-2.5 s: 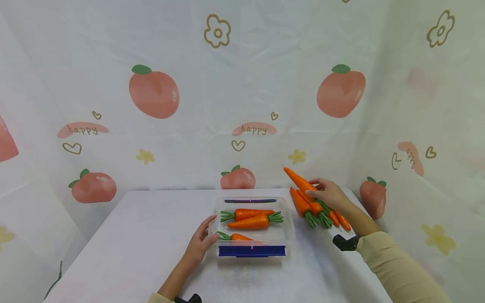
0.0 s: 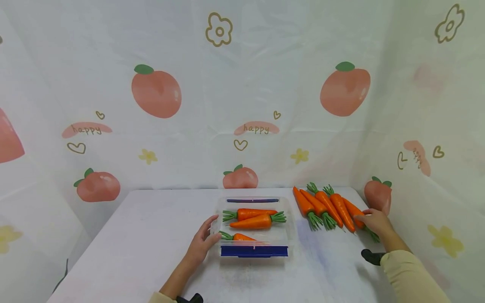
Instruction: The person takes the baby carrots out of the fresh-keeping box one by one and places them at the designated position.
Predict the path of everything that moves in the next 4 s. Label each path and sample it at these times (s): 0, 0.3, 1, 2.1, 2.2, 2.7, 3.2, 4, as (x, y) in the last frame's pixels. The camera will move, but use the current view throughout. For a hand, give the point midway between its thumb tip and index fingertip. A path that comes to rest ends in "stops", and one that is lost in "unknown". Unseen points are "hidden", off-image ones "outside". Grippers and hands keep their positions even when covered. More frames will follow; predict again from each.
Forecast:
right hand: (361, 217) (361, 218) (361, 218) (362, 209) (361, 205) (339, 196) (307, 203) (285, 214)

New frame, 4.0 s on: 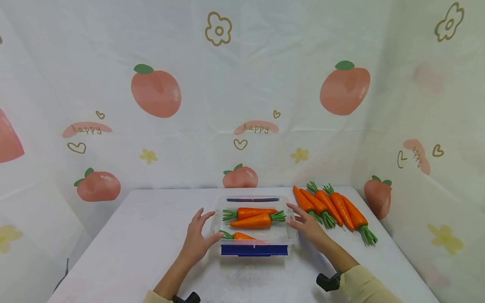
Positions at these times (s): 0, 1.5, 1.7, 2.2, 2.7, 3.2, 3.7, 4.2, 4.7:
orange carrot with green top: (257, 221) (257, 221) (260, 223) (260, 226) (259, 223) (251, 207) (229, 191) (214, 187) (207, 198)
left hand: (216, 223) (258, 218) (261, 223) (260, 227) (259, 227) (248, 211) (226, 192) (210, 190) (202, 202)

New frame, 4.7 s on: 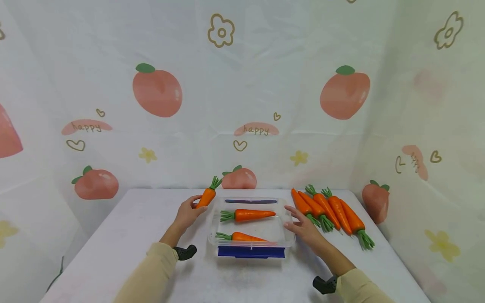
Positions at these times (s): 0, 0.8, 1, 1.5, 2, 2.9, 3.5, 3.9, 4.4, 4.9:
orange carrot with green top: (205, 199) (200, 206) (200, 206) stops
left hand: (201, 203) (195, 210) (194, 210) (192, 210) (192, 210) (212, 190) (241, 203) (248, 215) (250, 220) (248, 222)

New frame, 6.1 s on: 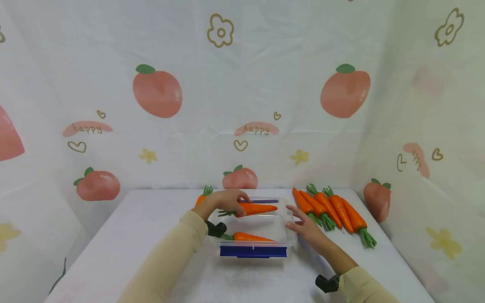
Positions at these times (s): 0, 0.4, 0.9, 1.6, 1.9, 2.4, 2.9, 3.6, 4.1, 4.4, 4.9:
orange carrot with green top: (249, 209) (235, 195) (213, 190) (190, 198) (188, 202) (187, 209) stops
left hand: (245, 212) (229, 199) (207, 194) (184, 203) (180, 209) (179, 214) (178, 213) (184, 194) (218, 189) (239, 202) (252, 217)

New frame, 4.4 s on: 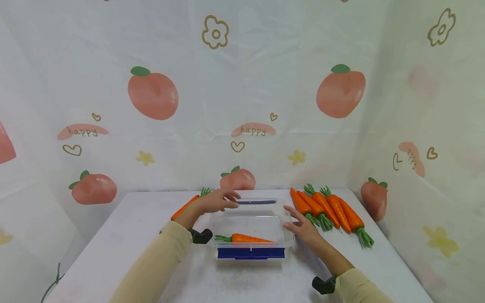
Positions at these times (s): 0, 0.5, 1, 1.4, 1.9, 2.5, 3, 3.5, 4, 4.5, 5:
orange carrot with green top: (243, 239) (243, 239) (243, 239) (242, 241) (244, 242) (246, 236) (235, 216) (212, 194) (190, 190) (172, 199) (166, 207)
left hand: (237, 204) (249, 218) (247, 236) (244, 242) (242, 244) (244, 237) (232, 217) (209, 196) (184, 193) (165, 203) (159, 212)

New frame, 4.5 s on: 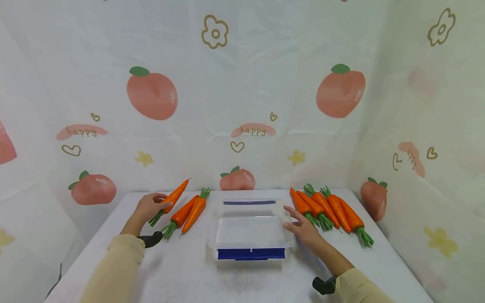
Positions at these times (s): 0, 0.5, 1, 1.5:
orange carrot with green top: (171, 199) (166, 207) (168, 211) (166, 212)
left hand: (165, 203) (159, 212) stops

